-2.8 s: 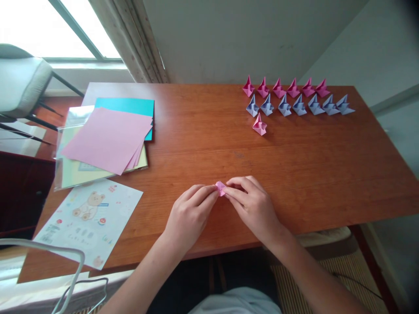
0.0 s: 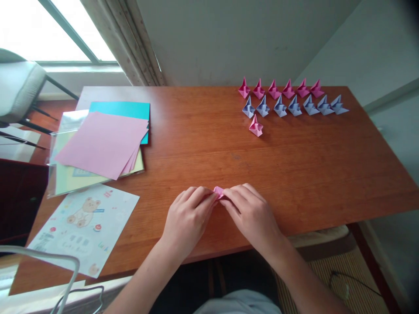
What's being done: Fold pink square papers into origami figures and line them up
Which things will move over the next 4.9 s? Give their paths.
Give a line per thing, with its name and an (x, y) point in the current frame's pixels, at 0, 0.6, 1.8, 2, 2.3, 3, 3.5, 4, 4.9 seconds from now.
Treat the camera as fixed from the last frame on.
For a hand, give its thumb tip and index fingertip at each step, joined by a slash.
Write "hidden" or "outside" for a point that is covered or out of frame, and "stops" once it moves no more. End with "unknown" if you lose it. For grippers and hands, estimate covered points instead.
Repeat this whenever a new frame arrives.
left hand: (214, 202)/(219, 197) (213, 201)/(219, 197) (213, 195)/(215, 190) (214, 198)/(216, 190) (217, 195)/(218, 190) (217, 189)/(213, 182) (219, 193)/(216, 193) (220, 193)/(218, 193) (222, 195)/(221, 201)
right hand: (224, 200)/(219, 194) (223, 197)/(221, 197) (225, 192)/(223, 198) (226, 193)/(224, 197) (222, 192)/(223, 196) (217, 188)/(217, 188) (218, 185)/(215, 177) (219, 188)/(212, 185) (220, 185)/(220, 198)

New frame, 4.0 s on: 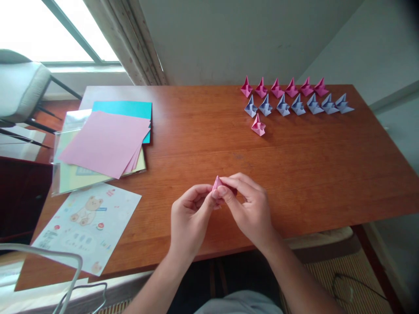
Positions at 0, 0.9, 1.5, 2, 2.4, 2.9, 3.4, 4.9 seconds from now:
light pink origami boat: (217, 186) (222, 195) (228, 200) (222, 194) (219, 192) (219, 188) (222, 194) (225, 201)
left hand: (222, 193)/(220, 193) (224, 194)/(223, 201) (230, 198)/(229, 205) (224, 194)/(223, 200) (222, 193)/(221, 199) (222, 191)/(220, 198) (231, 197)/(228, 203) (220, 205)/(226, 203)
right hand: (221, 188)/(214, 184) (222, 184)/(222, 197) (224, 188)/(230, 199) (224, 185)/(225, 204) (222, 189)/(223, 206) (220, 193)/(227, 210) (225, 187)/(225, 197) (233, 203)/(224, 202)

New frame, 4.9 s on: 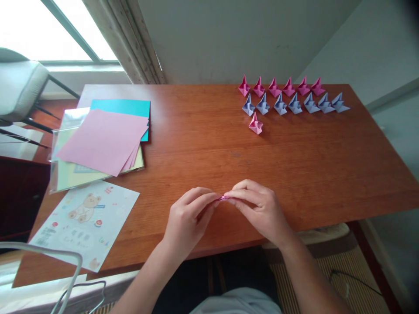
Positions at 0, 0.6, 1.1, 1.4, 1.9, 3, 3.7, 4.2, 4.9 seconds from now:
light pink origami boat: (223, 198) (219, 198) (218, 196) (218, 198) (217, 195) (218, 193) (218, 193) (217, 188) (217, 195)
left hand: (217, 202)/(223, 200) (210, 203)/(217, 201) (213, 201)/(219, 198) (214, 202)/(219, 199) (197, 197)/(201, 199) (198, 196)/(204, 189) (197, 195)/(202, 187) (202, 195)/(206, 188) (206, 199)/(213, 197)
right hand: (230, 200)/(222, 198) (226, 200)/(221, 201) (224, 201)/(220, 200) (223, 201)/(220, 202) (238, 197)/(237, 202) (236, 198)/(233, 195) (233, 194)/(231, 195) (233, 194)/(230, 197) (229, 198)/(228, 200)

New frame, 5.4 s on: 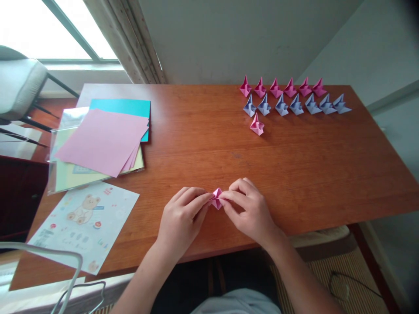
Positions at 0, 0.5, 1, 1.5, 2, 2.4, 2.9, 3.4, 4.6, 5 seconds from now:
left hand: (209, 202)/(214, 198) (212, 201)/(218, 196) (212, 201)/(216, 199) (215, 201)/(219, 199) (213, 199)/(218, 190) (216, 203)/(220, 198) (218, 200)/(219, 196) (221, 206)/(222, 208) (221, 204)/(225, 202) (223, 204)/(220, 203)
right hand: (224, 199)/(219, 201) (222, 200)/(219, 202) (223, 199)/(219, 199) (226, 200)/(223, 203) (222, 202)/(219, 207) (227, 198)/(221, 198) (227, 203)/(215, 199) (225, 206)/(223, 211) (227, 195)/(226, 203) (222, 200)/(224, 207)

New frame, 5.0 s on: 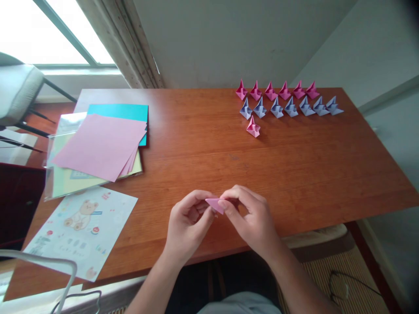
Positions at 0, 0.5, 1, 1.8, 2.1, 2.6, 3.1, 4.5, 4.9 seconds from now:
light pink origami boat: (215, 205) (213, 214) (215, 207) (219, 199) (219, 201) (220, 203) (223, 206) (221, 205) (224, 201)
left hand: (221, 206)/(218, 205) (219, 215)/(217, 216) (214, 212)/(212, 202) (208, 206)/(217, 203) (210, 207)/(217, 204) (214, 204)/(219, 202) (213, 208)/(222, 207) (214, 206)/(221, 206) (205, 201)/(210, 207)
right hand: (220, 202)/(222, 209) (219, 209)/(219, 216) (219, 204)/(218, 209) (221, 201)/(221, 205) (221, 206)/(219, 200) (228, 204)/(224, 206) (234, 206)/(231, 210) (238, 208)/(234, 214) (241, 203)/(239, 209)

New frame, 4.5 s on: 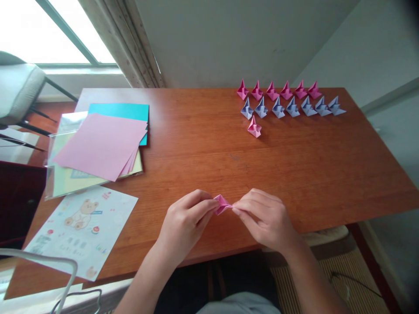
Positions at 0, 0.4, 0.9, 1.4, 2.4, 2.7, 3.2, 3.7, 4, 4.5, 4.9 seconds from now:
light pink origami boat: (221, 205) (224, 202) (220, 205) (220, 203) (221, 203) (218, 203) (261, 157) (272, 127) stops
left hand: (215, 206)/(222, 206) (205, 202)/(211, 207) (212, 205)/(221, 206) (206, 201)/(210, 204) (202, 206)/(212, 206) (203, 206)/(209, 199) (198, 200)/(205, 197) stops
right hand: (238, 209)/(234, 214) (242, 204)/(240, 210) (238, 206)/(234, 212) (239, 206)/(237, 211) (238, 209)/(235, 213) (234, 207)/(232, 208) (273, 172)/(272, 176) (279, 137)/(277, 140) (277, 137)/(276, 140) (275, 136)/(275, 141) (273, 136)/(274, 142)

